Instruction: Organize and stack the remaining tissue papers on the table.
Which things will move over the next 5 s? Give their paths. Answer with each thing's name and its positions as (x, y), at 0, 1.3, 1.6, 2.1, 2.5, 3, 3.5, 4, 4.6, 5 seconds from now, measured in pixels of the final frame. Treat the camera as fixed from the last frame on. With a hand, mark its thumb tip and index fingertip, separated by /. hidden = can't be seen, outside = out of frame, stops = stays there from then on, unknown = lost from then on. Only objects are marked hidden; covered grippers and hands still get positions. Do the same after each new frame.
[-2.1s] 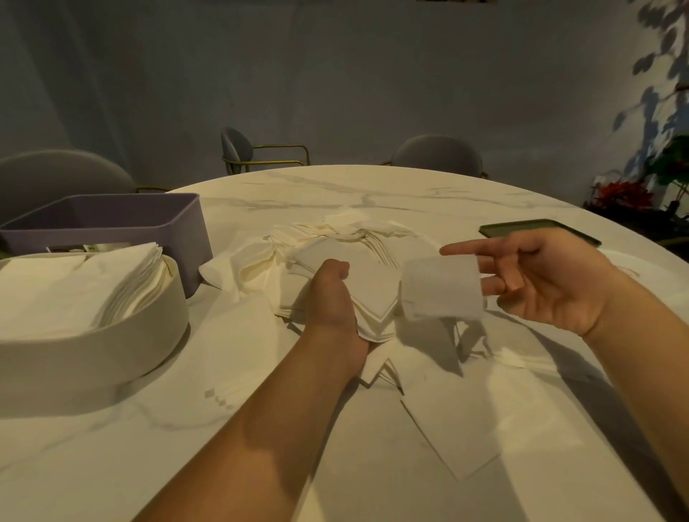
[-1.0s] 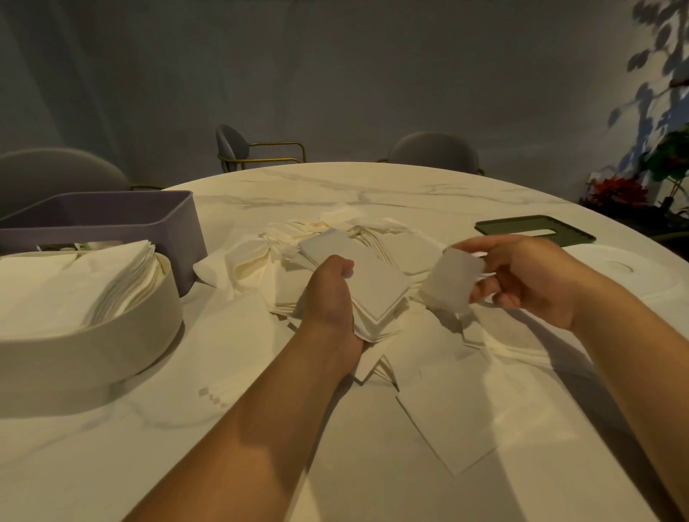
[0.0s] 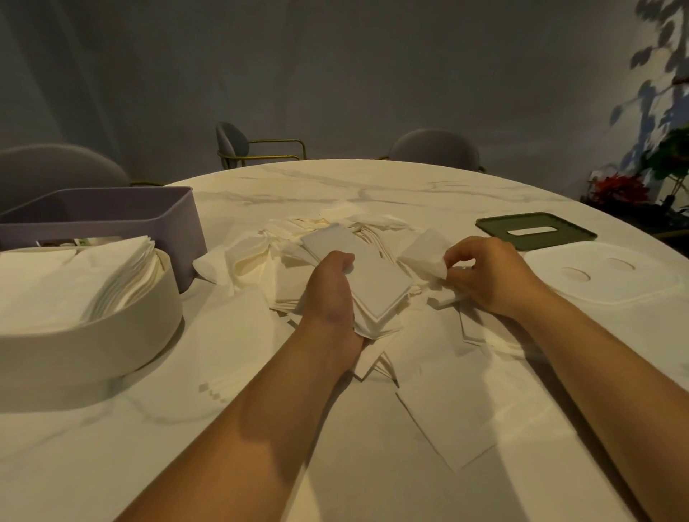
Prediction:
stack of white tissues: (365, 274) (366, 274) (368, 275) (383, 270) (388, 275) (390, 279) (397, 281) (387, 286) stops
white tissue sheet: (431, 256) (469, 271) (473, 272) (472, 249) (478, 244) (472, 250) (493, 212) (380, 239) (407, 250) (386, 248)
left hand: (363, 255)/(379, 252) (363, 252)/(375, 254) (363, 252)/(376, 253) (377, 243)/(394, 243) (380, 249)/(394, 247) (382, 251)/(402, 250) (388, 250)/(408, 250) (371, 227)/(392, 232) (395, 284)/(398, 258) (389, 279)/(384, 261)
right hand: (442, 268)/(436, 265) (468, 255)/(458, 237) (471, 245)/(462, 249) (496, 208)/(486, 214) (505, 199)/(500, 202) (478, 215)/(471, 215) (502, 191)/(505, 181) (395, 262)/(406, 199) (456, 205)/(444, 214) (430, 225)/(422, 226)

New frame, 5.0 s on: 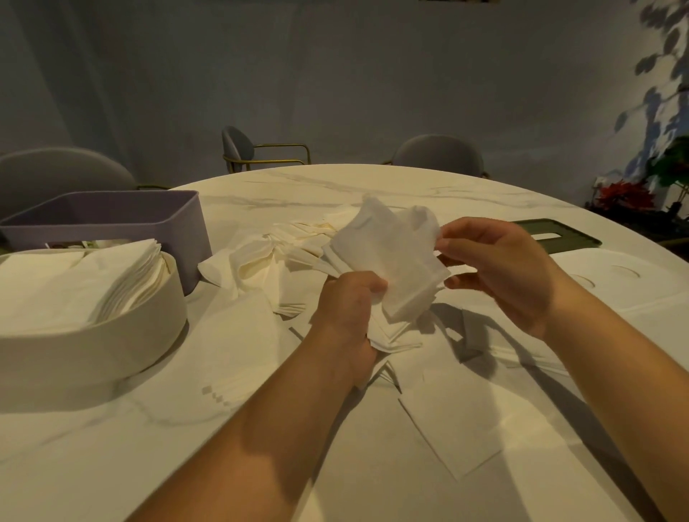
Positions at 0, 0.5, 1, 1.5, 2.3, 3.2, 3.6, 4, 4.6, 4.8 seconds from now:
stack of white tissues: (393, 293) (392, 298) (380, 293) (379, 292) (385, 293) (386, 298) (385, 295) (390, 292) (390, 305) (390, 295)
white tissue sheet: (390, 253) (390, 241) (453, 250) (457, 266) (469, 266) (384, 266) (387, 277) (466, 229) (396, 278) (391, 275)
left hand: (392, 285)/(387, 266) (385, 288)/(392, 275) (370, 259)/(376, 271) (375, 262)/(378, 277) (382, 264)/(385, 273) (344, 227)/(386, 239) (326, 235)/(384, 249) (337, 237)/(390, 249) (386, 254)/(398, 252) (387, 283)/(392, 270)
right hand: (433, 231)/(426, 232) (465, 207)/(464, 214) (476, 209)/(476, 212) (460, 214)/(449, 191) (475, 214)/(471, 216) (401, 285)/(395, 276) (411, 275)/(400, 269) (478, 212)/(475, 206) (402, 284)/(389, 282) (443, 270)/(438, 256)

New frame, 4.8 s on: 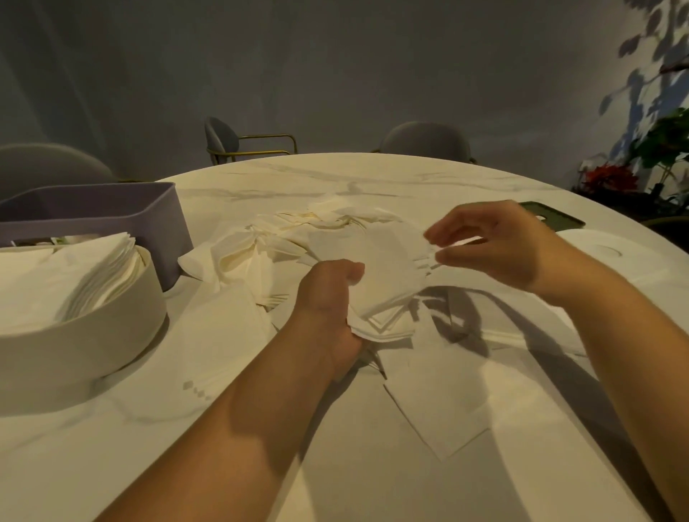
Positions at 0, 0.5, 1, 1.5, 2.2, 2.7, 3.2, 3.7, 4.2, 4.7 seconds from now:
stack of white tissues: (375, 282) (376, 278) (373, 280) (375, 277) (384, 281) (399, 289) (385, 291) (349, 272) (348, 271) (370, 285)
folded white tissue: (490, 319) (489, 313) (503, 275) (476, 243) (466, 247) (452, 185) (384, 272) hidden hidden hidden
white tissue sheet: (505, 386) (505, 386) (505, 386) (505, 386) (505, 386) (505, 386) (505, 386) (495, 375) (479, 323) (485, 231)
flat white tissue: (437, 400) (437, 400) (437, 400) (437, 400) (437, 400) (437, 400) (437, 400) (437, 400) (425, 350) (431, 370)
left hand: (371, 269)/(376, 257) (376, 276)/(381, 266) (370, 276)/(377, 263) (370, 277)/(375, 266) (381, 278)/(384, 268) (376, 245)/(401, 254) (372, 242)/(381, 246) (343, 255)/(340, 251) (342, 257)/(338, 251) (362, 263)/(365, 258)
right hand: (426, 254)/(420, 240) (476, 337)/(452, 286) (474, 237)/(490, 233) (493, 222)/(496, 202) (474, 234)/(476, 223) (448, 191)/(464, 161) (386, 278)/(366, 247) (439, 376)/(440, 339) (446, 323)/(436, 304) (465, 211)/(484, 186)

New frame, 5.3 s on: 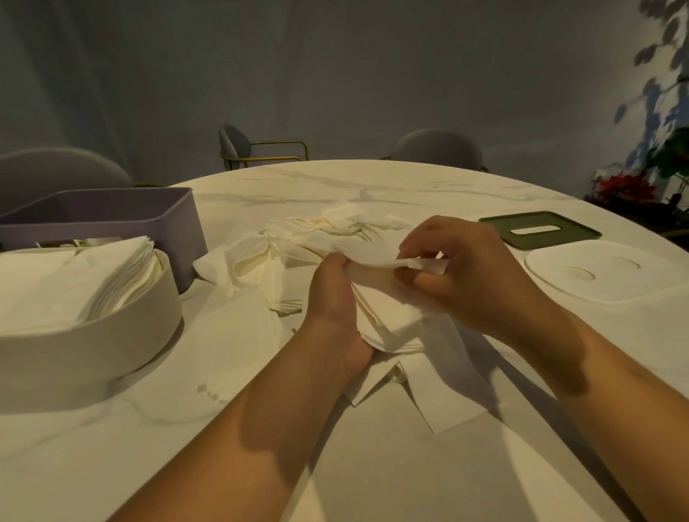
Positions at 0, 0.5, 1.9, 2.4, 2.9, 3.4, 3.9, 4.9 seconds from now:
stack of white tissues: (385, 301) (378, 291) (376, 288) (354, 339) (353, 395) (373, 413) (369, 406) (405, 395)
white tissue sheet: (393, 267) (375, 259) hidden hidden hidden hidden hidden hidden
left hand: (358, 248)/(403, 251) (346, 254)/(370, 263) (358, 264)/(356, 277) (339, 356)/(296, 296) (344, 388)/(276, 285) (342, 414)/(281, 294) (350, 396)/(291, 300) (338, 313)/(356, 327)
right hand: (389, 268)/(385, 253) (412, 263)/(398, 253) (413, 259)/(441, 230) (394, 347)/(416, 291) (368, 387)/(411, 285) (408, 350)/(427, 296) (396, 374)/(420, 283) (425, 371)/(439, 309)

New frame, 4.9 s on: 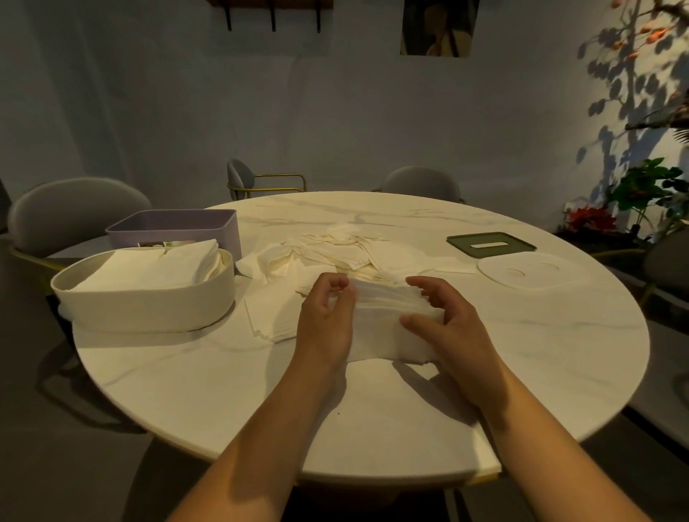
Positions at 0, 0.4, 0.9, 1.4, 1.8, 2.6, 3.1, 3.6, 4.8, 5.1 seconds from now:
stack of white tissues: (385, 323) (380, 327) (390, 327) (389, 328) (394, 326) (392, 327) (393, 326) (393, 330) (388, 325) (394, 335)
left hand: (347, 278)/(358, 282) (328, 298)/(334, 303) (381, 321)/(356, 267) (373, 323)/(352, 270) (369, 306)/(372, 305) (375, 319)/(353, 274) (365, 322)/(343, 276) (376, 333)/(367, 302) (375, 328)/(376, 310) (378, 333)/(382, 318)
right hand: (397, 311)/(404, 275) (394, 326)/(399, 285) (411, 302)/(414, 278) (423, 343)/(411, 304) (423, 310)/(407, 308) (414, 308)/(400, 311) (437, 306)/(431, 295) (414, 329)/(413, 322) (454, 312)/(459, 289) (436, 320)/(425, 299)

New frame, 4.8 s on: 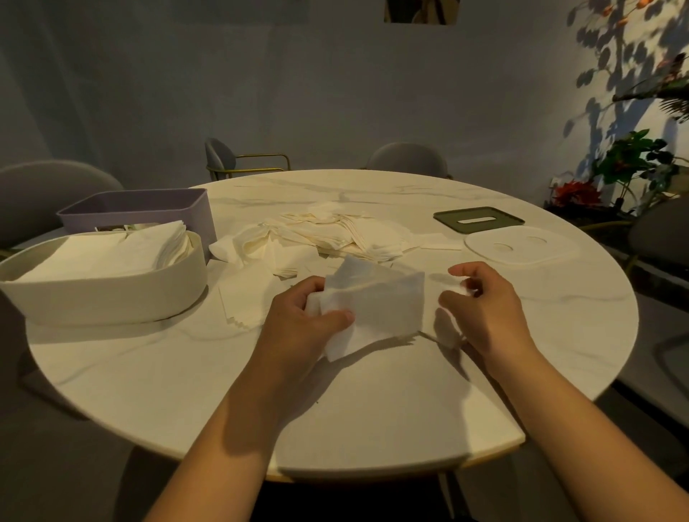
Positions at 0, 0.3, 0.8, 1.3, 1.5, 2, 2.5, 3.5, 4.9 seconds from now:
stack of white tissues: (369, 307) (376, 317) (375, 315) (365, 313) (350, 303) (342, 311) (348, 311) (354, 304) (393, 342)
left hand: (355, 310)/(356, 291) (359, 315)/(362, 299) (357, 316)/(353, 292) (348, 305)/(344, 290) (330, 290)/(316, 266) (307, 304)/(318, 279) (315, 274)/(330, 274) (363, 317)/(339, 252) (377, 340)/(380, 316)
right hand: (440, 290)/(445, 266) (421, 299)/(409, 277) (402, 302)/(390, 298) (443, 267)/(441, 282) (461, 248)/(445, 266) (356, 280)/(358, 296) (375, 276)/(366, 294) (373, 301)/(357, 292) (433, 265)/(454, 248)

